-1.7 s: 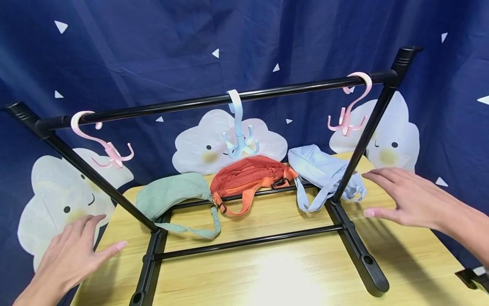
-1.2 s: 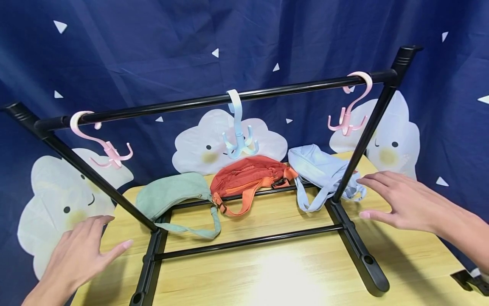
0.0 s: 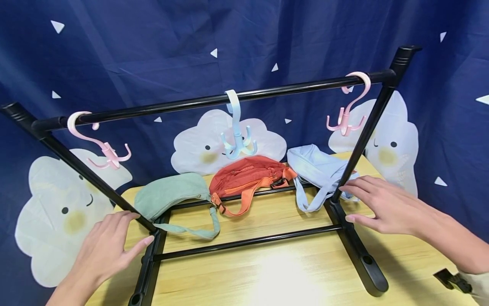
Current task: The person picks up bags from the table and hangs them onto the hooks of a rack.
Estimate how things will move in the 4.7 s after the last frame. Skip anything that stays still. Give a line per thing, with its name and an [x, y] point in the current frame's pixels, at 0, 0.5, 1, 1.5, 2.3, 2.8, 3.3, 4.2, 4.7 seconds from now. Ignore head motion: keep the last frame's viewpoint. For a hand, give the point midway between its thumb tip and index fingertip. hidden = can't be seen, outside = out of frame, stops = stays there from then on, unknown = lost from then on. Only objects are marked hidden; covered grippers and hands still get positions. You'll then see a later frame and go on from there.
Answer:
left hand: [142, 229] [158, 225] [177, 220] [195, 216] [227, 213] [244, 213] [262, 211] [287, 204] [296, 202]
right hand: [343, 204] [337, 204] [333, 205] [331, 203] [324, 204] [318, 206] stops

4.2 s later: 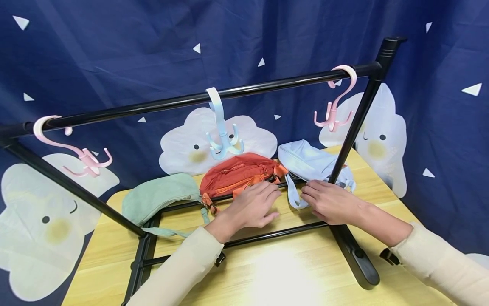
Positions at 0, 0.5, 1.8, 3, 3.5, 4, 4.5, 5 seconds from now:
left hand: [279, 203] [287, 199] [294, 198] [292, 201] [290, 200] [292, 190] [295, 184] [295, 176]
right hand: [306, 203] [308, 204] [307, 209] [312, 201] [313, 194] [314, 188] [313, 175] [309, 167]

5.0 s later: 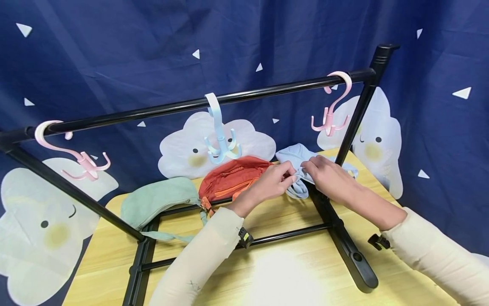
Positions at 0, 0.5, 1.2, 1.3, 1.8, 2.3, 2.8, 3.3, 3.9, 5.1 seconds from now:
light blue bag: [304, 162] [301, 162] [303, 164] [304, 164] [303, 165] [302, 164] [297, 163] [294, 164] [299, 172] [294, 202]
left hand: [294, 178] [293, 173] [291, 167] [290, 165] [281, 161] [276, 159] [272, 160] [270, 157] [277, 155] [290, 136]
right hand: [307, 169] [305, 163] [306, 157] [307, 156] [308, 156] [304, 153] [300, 146] [299, 146] [311, 145] [320, 137]

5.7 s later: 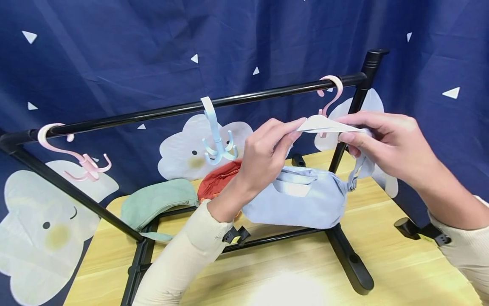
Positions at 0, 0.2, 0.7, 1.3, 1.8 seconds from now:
light blue bag: [296, 199] [303, 201] [314, 196] [320, 196] [319, 197]
right hand: [339, 132] [344, 127] [352, 120] [357, 106] [354, 104]

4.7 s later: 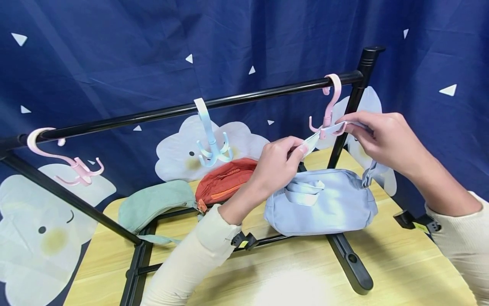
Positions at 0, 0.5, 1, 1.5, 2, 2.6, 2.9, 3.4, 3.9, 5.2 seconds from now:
left hand: [305, 147] [311, 151] [317, 153] [324, 155] [329, 156] [329, 156] [325, 152] [313, 149] [298, 156] [254, 179]
right hand: [344, 125] [347, 128] [348, 129] [352, 129] [353, 128] [358, 126] [361, 123] [365, 119] [359, 123] [277, 172]

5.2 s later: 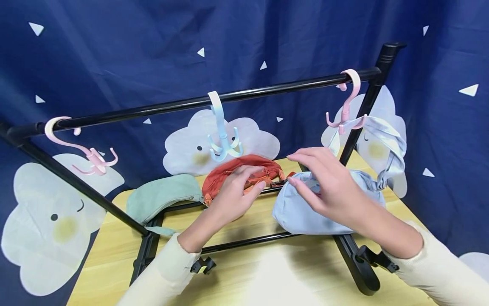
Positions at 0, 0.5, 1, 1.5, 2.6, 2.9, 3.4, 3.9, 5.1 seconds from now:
left hand: [263, 176] [249, 185] [242, 192] [240, 196] [234, 209] [232, 214] [234, 216] [233, 216] [223, 202]
right hand: [289, 169] [267, 181] [254, 186] [245, 194] [245, 201] [244, 200] [243, 199] [242, 198] [243, 195]

